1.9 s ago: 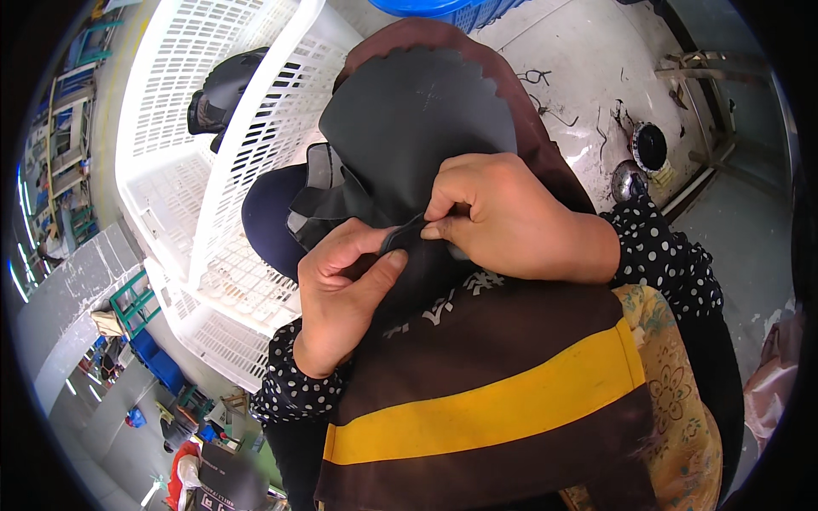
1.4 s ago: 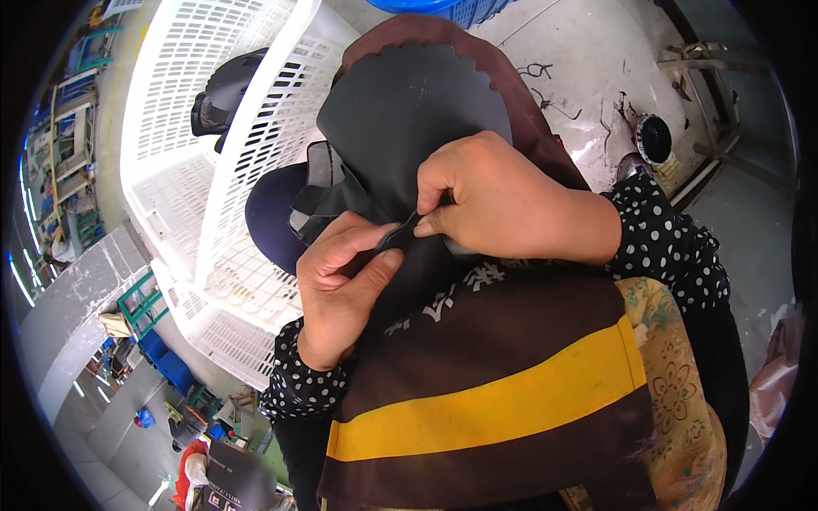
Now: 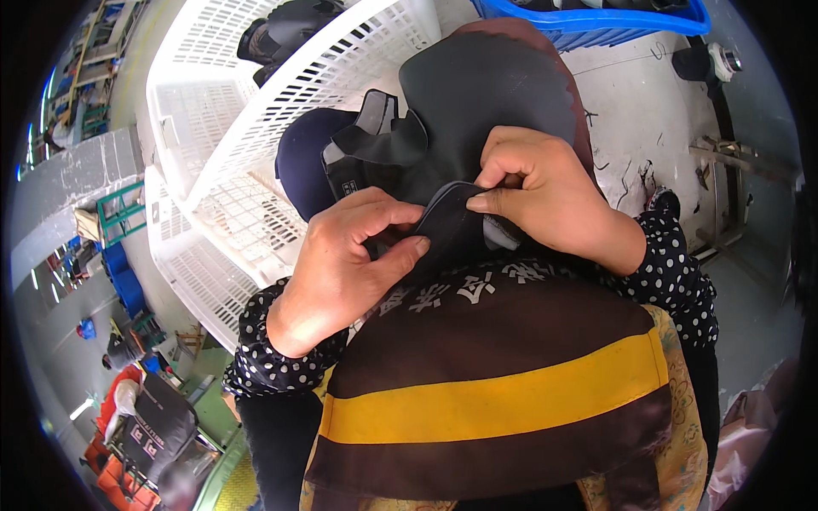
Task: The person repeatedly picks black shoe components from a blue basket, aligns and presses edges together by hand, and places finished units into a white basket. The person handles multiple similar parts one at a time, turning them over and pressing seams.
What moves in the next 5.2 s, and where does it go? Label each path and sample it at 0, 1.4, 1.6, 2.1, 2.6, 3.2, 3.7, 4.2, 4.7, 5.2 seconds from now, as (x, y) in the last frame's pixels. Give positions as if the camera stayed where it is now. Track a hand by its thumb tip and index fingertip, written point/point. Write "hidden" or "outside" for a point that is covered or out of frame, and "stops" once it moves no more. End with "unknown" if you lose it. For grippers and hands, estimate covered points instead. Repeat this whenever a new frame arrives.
black leather shoe upper: (447, 151) (428, 177) (430, 175) (427, 164) (428, 160) (419, 164) (415, 164) (419, 159) (416, 157) (405, 158)
left hand: (418, 248)/(418, 220) (411, 234)/(401, 238) (413, 234)/(404, 236) (402, 221)/(378, 228) (398, 209)/(371, 216) (378, 205)/(368, 204) (373, 205)/(363, 214) (366, 203)/(359, 209) (366, 206)/(356, 209) (358, 209)/(348, 212)
right hand: (477, 202)/(493, 193) (446, 215)/(449, 204) (447, 217)/(447, 203) (447, 200)/(455, 188) (444, 207)/(430, 190) (444, 204)/(434, 193) (441, 195)/(432, 185) (439, 195)/(432, 180) (436, 195)/(436, 183) (416, 203)/(422, 186)

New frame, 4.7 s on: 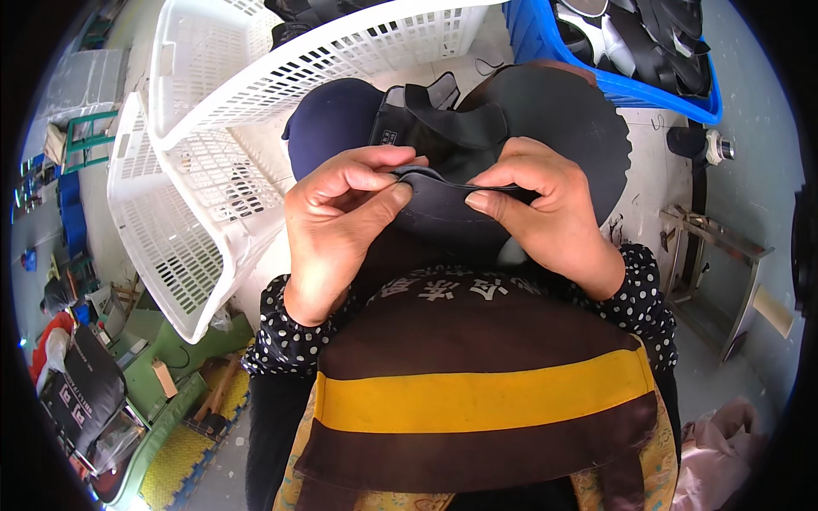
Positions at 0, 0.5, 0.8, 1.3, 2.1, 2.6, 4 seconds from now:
black leather shoe upper: (470, 160) (460, 157) (465, 158) (465, 158) (456, 150) (468, 146) (475, 181)
left hand: (402, 192)/(398, 192) (393, 193)/(388, 193) (400, 192)/(395, 191) (401, 192)/(397, 189) (433, 216)/(423, 142) (433, 193)/(422, 163) (414, 183)/(397, 179)
right hand: (473, 201)/(480, 189) (452, 203)/(467, 189) (456, 198)/(470, 191) (458, 199)/(477, 192) (467, 184)/(482, 179) (462, 178)/(481, 170) (477, 187)/(483, 174)

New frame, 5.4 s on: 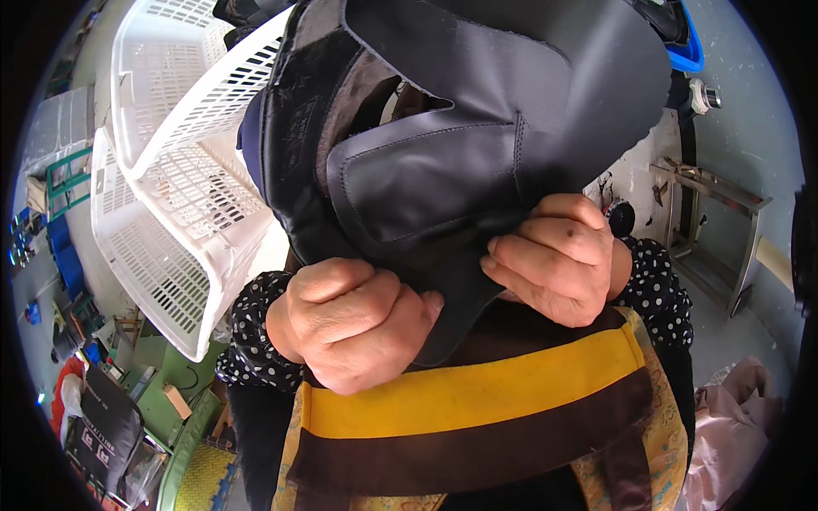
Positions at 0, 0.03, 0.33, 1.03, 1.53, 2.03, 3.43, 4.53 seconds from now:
black leather shoe upper: (454, 153) (454, 153) (422, 132) (429, 164) (445, 150) (396, 161) (412, 154) (433, 154)
left hand: (408, 304)/(422, 300) (407, 304)/(420, 298) (386, 297)/(399, 297) (386, 260)/(360, 246) (359, 244)/(341, 223) (329, 243)/(337, 236) (405, 241)/(393, 239) (412, 263)/(421, 252)
right hand: (502, 269)/(496, 253) (501, 268)/(494, 251) (477, 250)/(475, 245) (467, 222)/(459, 148) (501, 129)/(481, 75) (419, 206)/(412, 197) (420, 195)/(432, 200) (445, 211)/(453, 211)

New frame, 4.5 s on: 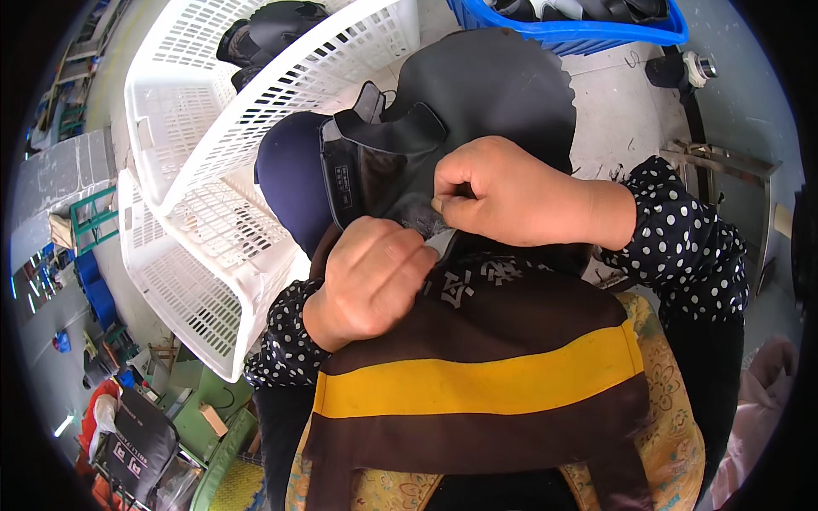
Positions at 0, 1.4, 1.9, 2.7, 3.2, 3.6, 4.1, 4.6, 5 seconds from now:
black leather shoe upper: (428, 160) (435, 155) (436, 163) (442, 166) (441, 165) (445, 161) (453, 158) (450, 154) (456, 156)
left hand: (421, 262)/(425, 248) (424, 257)/(425, 247) (433, 260)/(437, 247) (431, 253)/(432, 246) (434, 251)/(434, 248) (434, 258)/(434, 248) (440, 273)/(440, 269) (454, 249)/(446, 225) (466, 263)/(476, 252)
right hand: (446, 210)/(455, 210) (432, 231)/(450, 222) (447, 217)/(472, 218) (466, 218)/(479, 211) (472, 230)/(479, 222) (470, 229)/(484, 219) (472, 195)/(488, 196) (460, 193)/(467, 191) (464, 166)/(473, 173)

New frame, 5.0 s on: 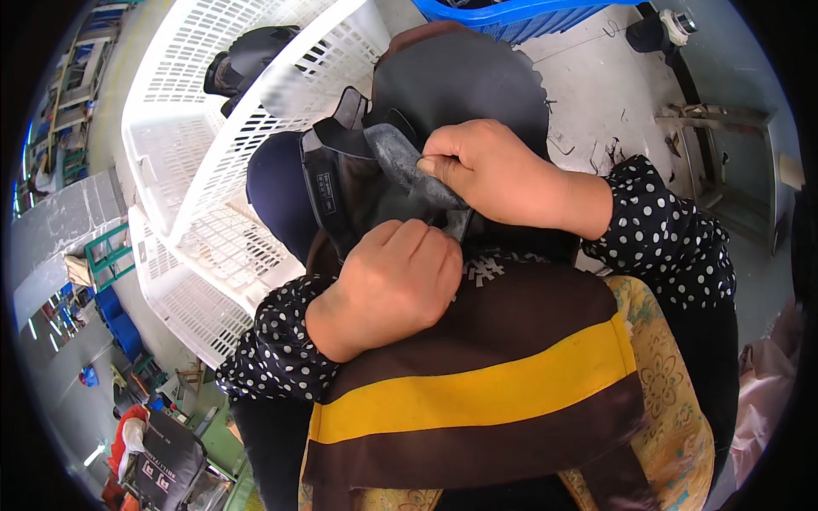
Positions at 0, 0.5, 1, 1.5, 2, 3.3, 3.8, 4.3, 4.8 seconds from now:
black leather shoe upper: (412, 156) (431, 160) (438, 151) (425, 160) (412, 149) (401, 153) (405, 154) (411, 148) (417, 149)
left hand: (438, 258)/(444, 246) (407, 198)/(417, 156) (422, 209)/(433, 200) (409, 201)/(416, 191) (431, 202)/(436, 189) (410, 191)/(423, 180) (398, 198)/(416, 186) (413, 206)/(416, 186) (405, 210)/(414, 189)
right hand: (424, 164)/(437, 170) (446, 117)/(434, 130) (451, 249)/(451, 227) (452, 274)/(466, 259) (452, 241)/(445, 224) (442, 190)/(445, 179) (434, 193)/(443, 176) (436, 189)/(440, 172) (437, 187)/(441, 172)

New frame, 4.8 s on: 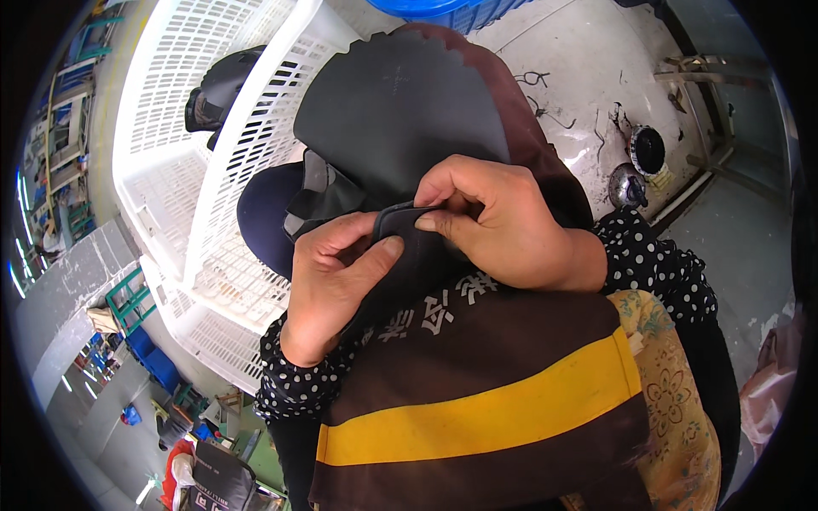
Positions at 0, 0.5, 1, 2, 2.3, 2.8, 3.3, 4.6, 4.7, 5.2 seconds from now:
black leather shoe upper: (394, 179) (391, 177) (390, 174) (373, 201) (377, 204) (378, 199) (372, 207) (357, 228) stops
left hand: (395, 245)/(401, 220) (398, 245)/(405, 223) (393, 247)/(404, 226) (398, 273)/(397, 235) (388, 279)/(386, 230) (387, 275)/(380, 228) (384, 275)/(385, 250) (370, 298)/(337, 261) (371, 298)/(334, 259) (364, 293)/(318, 252)
right hand: (424, 215)/(424, 201) (427, 217)/(425, 198) (426, 218)/(427, 206) (414, 220)/(404, 214) (417, 216)/(407, 215) (417, 213)/(409, 210) (417, 252)/(406, 238) (400, 262)/(390, 257) (399, 259)/(393, 255) (396, 251)/(393, 248)

